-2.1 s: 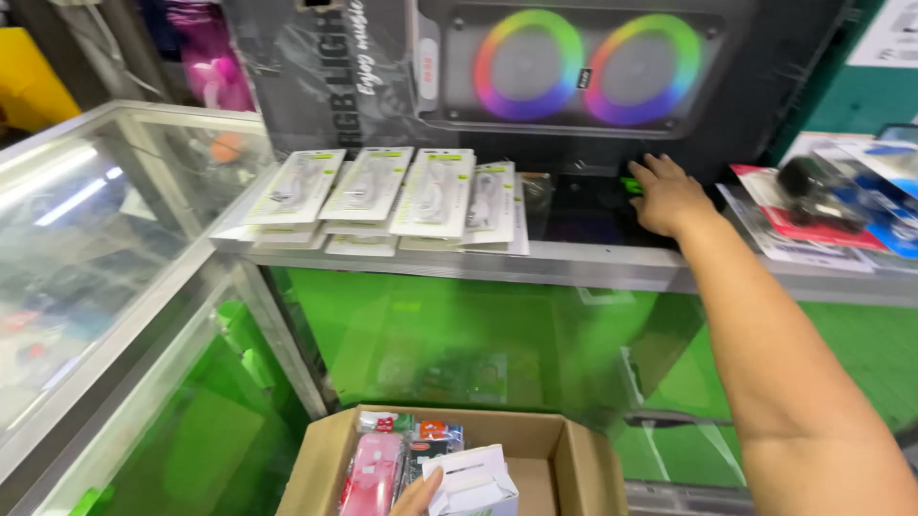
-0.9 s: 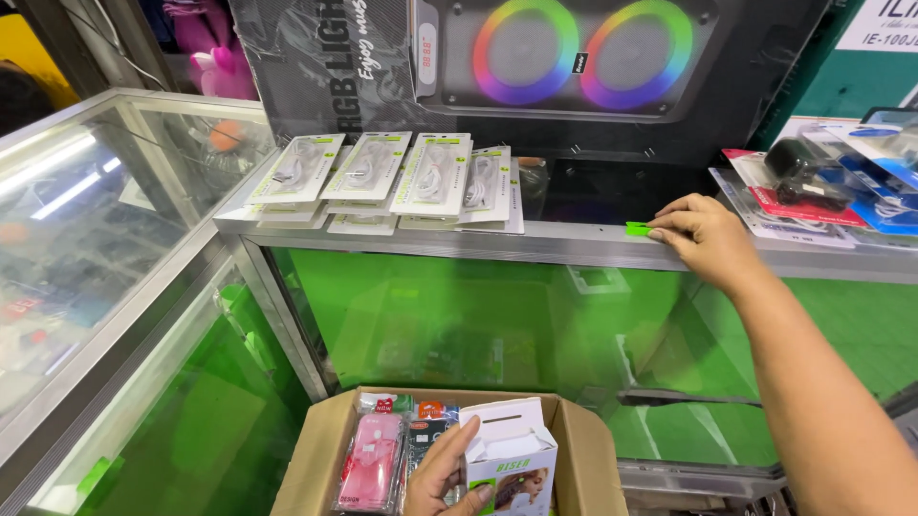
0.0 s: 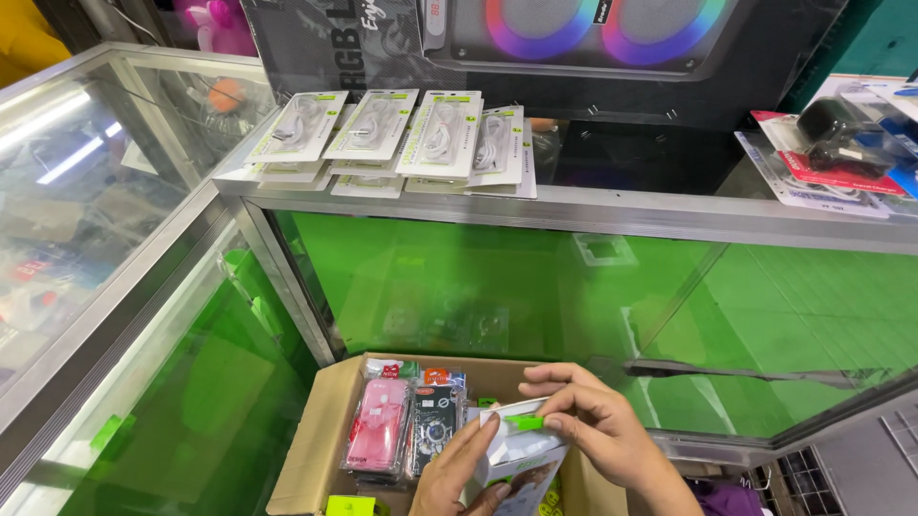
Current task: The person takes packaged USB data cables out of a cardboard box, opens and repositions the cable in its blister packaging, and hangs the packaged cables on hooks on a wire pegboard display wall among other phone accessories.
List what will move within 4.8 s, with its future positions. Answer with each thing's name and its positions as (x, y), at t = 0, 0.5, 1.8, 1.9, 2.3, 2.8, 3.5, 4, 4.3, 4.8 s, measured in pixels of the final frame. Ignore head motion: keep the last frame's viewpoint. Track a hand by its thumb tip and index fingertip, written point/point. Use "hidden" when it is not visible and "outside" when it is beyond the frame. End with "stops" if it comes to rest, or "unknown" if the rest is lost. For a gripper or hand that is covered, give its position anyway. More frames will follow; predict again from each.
white earbuds box: (516, 462) (524, 472) (500, 452) (502, 455) (498, 462) (497, 457) (501, 460) (485, 434) (490, 429) (504, 436)
green plastic hang tab: (525, 423) (529, 440) (508, 444) (508, 446) (507, 453) (500, 448) (500, 446) (556, 426) (512, 431) (507, 433)
left hand: (504, 487)/(492, 420) (500, 503)/(497, 430) (506, 468)/(481, 416) (506, 473)/(482, 424) (485, 455)/(478, 440) (475, 451)/(471, 435) (479, 445)/(471, 438) (454, 435)/(444, 428) (467, 442)/(456, 440) (479, 452)/(469, 449)
right hand: (549, 425)/(546, 428) (553, 442)/(551, 436) (533, 455)/(537, 447) (534, 456)/(540, 448) (530, 466)/(533, 454) (523, 460)/(529, 450) (521, 457)/(519, 434) (565, 446)/(574, 410) (524, 440)/(526, 407) (522, 436)/(526, 419)

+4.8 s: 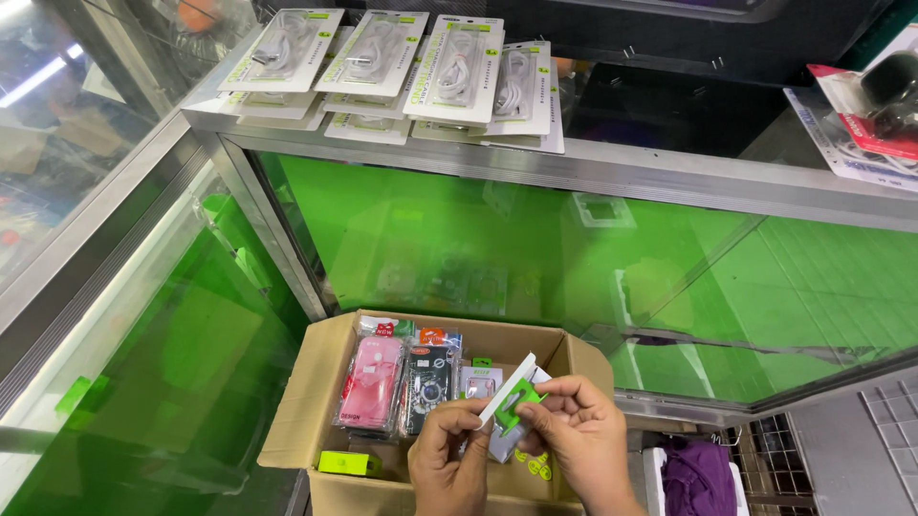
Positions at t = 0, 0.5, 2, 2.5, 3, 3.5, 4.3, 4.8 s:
white earbuds box: (514, 407) (531, 434) (527, 430) (504, 405) (521, 430) (519, 447) (516, 458) (519, 456)
green plastic hang tab: (516, 404) (529, 424) (519, 396) (498, 375) (529, 354) (532, 366) stops
left hand: (487, 423)/(477, 420) (498, 434)/(488, 429) (496, 427)/(497, 416) (475, 391)/(463, 376) (514, 430)/(477, 351) (509, 434)/(481, 360) (515, 441)/(491, 365) (512, 435)/(498, 368)
right hand: (532, 408)/(537, 390) (530, 449)/(548, 387) (546, 415)/(559, 398) (532, 444)/(549, 355) (577, 409)/(581, 363) (586, 403)/(573, 383) (568, 400)/(563, 394) (566, 403)/(562, 391)

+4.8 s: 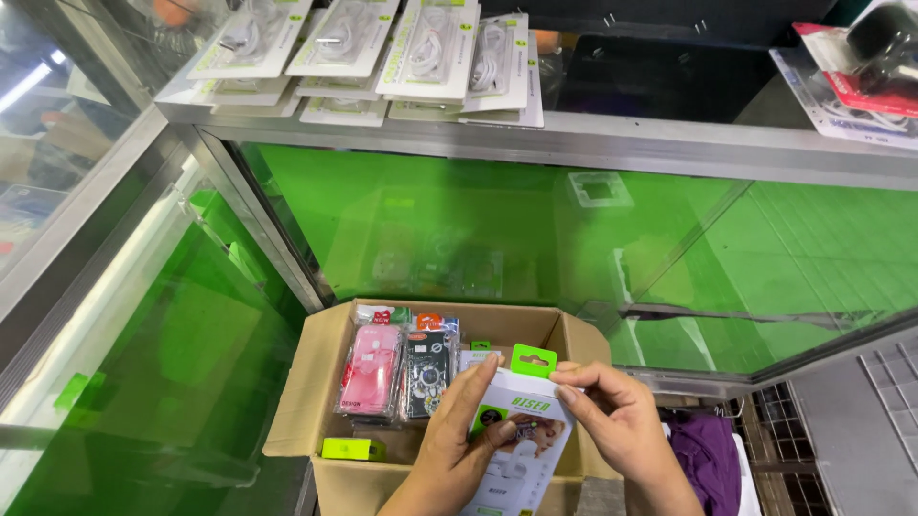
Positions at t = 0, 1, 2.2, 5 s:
white earbuds box: (519, 447) (520, 385) (524, 379) (496, 420)
green plastic hang tab: (534, 361) (519, 345) (513, 306) (494, 379)
white cable packaging card: (429, 46) (429, 46) hidden (541, 114)
white USB cable in clear blister: (429, 49) (429, 49) hidden (550, 119)
left hand: (511, 427)/(494, 360) (528, 445)/(500, 394) (485, 347)/(456, 317) unknown
right hand: (566, 393)/(562, 381) (506, 427)/(529, 354) (533, 393)/(535, 369) (585, 210)/(587, 152)

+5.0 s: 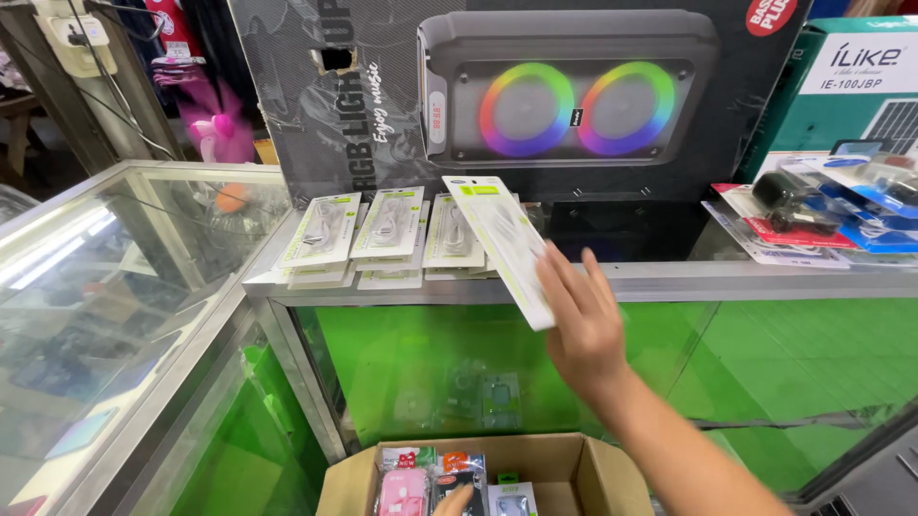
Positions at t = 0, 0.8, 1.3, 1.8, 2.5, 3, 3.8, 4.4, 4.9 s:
white cable packaging card: (502, 247) (582, 455) (519, 488) (531, 505) (505, 466) (493, 486) outside (417, 479) (400, 450)
white USB cable in clear blister: (514, 247) (595, 483) (626, 432) (539, 460) (531, 468) (528, 474) (547, 486) (507, 489) outside
right hand: (547, 304)/(540, 265) (583, 488)/(595, 453) (657, 438)/(632, 408) (545, 481)/(564, 463) (533, 481)/(534, 475) (542, 470)/(543, 462) outside/(565, 510) (521, 503)/(513, 505) outside/(516, 504)

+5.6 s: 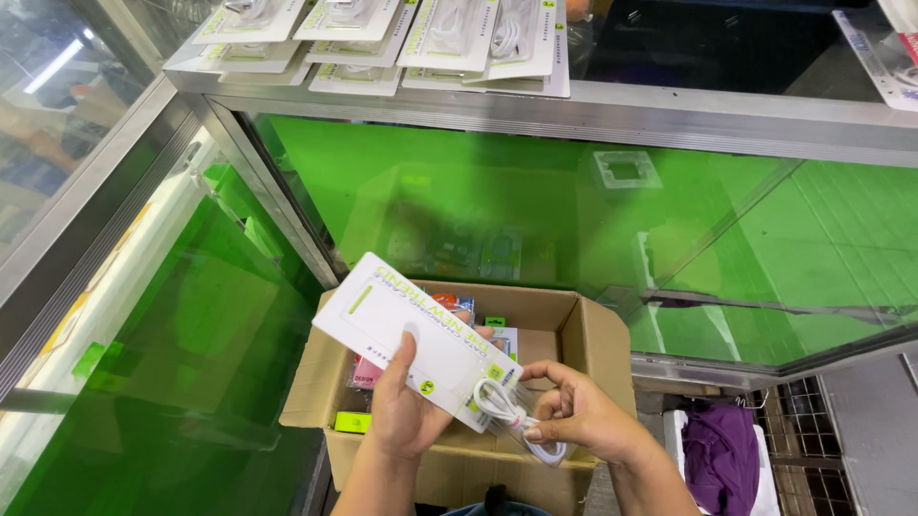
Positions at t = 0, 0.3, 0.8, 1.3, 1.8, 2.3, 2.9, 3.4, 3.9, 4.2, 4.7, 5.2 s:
white cable packaging card: (416, 341) (443, 349) (427, 350) (452, 371) (533, 424) (457, 398) (440, 392) (438, 390) stops
white USB cable in clear blister: (518, 421) (513, 410) (500, 388) (459, 371) (521, 439) (464, 414) (450, 408) stops
left hand: (405, 331)/(463, 314) (436, 338)/(492, 327) (398, 337)/(460, 318) (463, 395)/(501, 358) (472, 414)/(428, 354) (466, 421)/(456, 392) (447, 410)/(436, 390) stops
right hand: (531, 435)/(518, 379) (525, 425)/(521, 358) (547, 425)/(524, 353) (505, 403)/(509, 366) (563, 394)/(559, 381) (553, 410)/(550, 386) (557, 451)/(560, 442) (545, 474)/(544, 465) (533, 473)/(535, 473) (526, 456)/(533, 456) (525, 421)/(530, 423) (551, 430)/(547, 432)

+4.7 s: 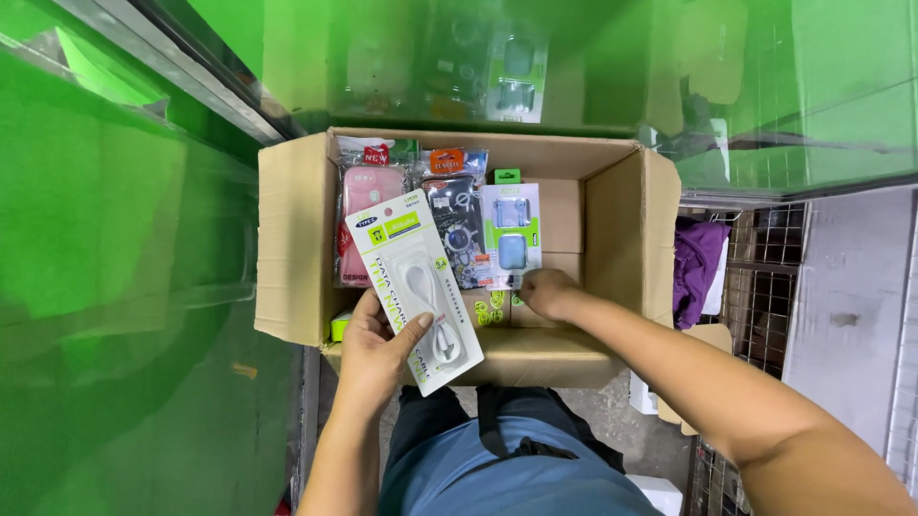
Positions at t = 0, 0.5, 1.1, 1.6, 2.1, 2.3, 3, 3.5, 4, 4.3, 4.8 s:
white cable packaging card: (415, 291) (421, 293) (437, 283) (530, 303) (542, 343) (534, 349) (531, 356) (577, 247) (579, 255) (580, 257) (596, 268)
white USB cable in clear blister: (429, 311) (437, 313) (452, 305) (534, 331) (544, 372) (534, 379) (532, 383) (578, 265) (579, 270) (577, 269) (596, 278)
small round yellow sticker: hidden hidden (546, 266) (614, 197) (566, 172) (569, 166) (562, 208) (575, 153) (566, 199) (582, 202) (598, 209)
left hand: (427, 318)/(412, 291) (435, 320)/(421, 293) (448, 308)/(432, 276) (531, 329)/(520, 282) (541, 362)/(534, 295) (535, 374)/(529, 303) (532, 367)/(524, 295) (511, 287)/(490, 245) (511, 306)/(505, 285) (505, 318)/(500, 301) (576, 357)/(563, 353)
right hand: (527, 291)/(531, 290) (550, 287)/(545, 288) (550, 280)/(536, 271) (622, 207)/(625, 185) (589, 179)/(583, 153) (592, 172)/(587, 151) (579, 215)/(565, 195) (596, 260)/(604, 221) (583, 262)/(588, 237) (591, 264)/(593, 240) (662, 329)/(665, 312)

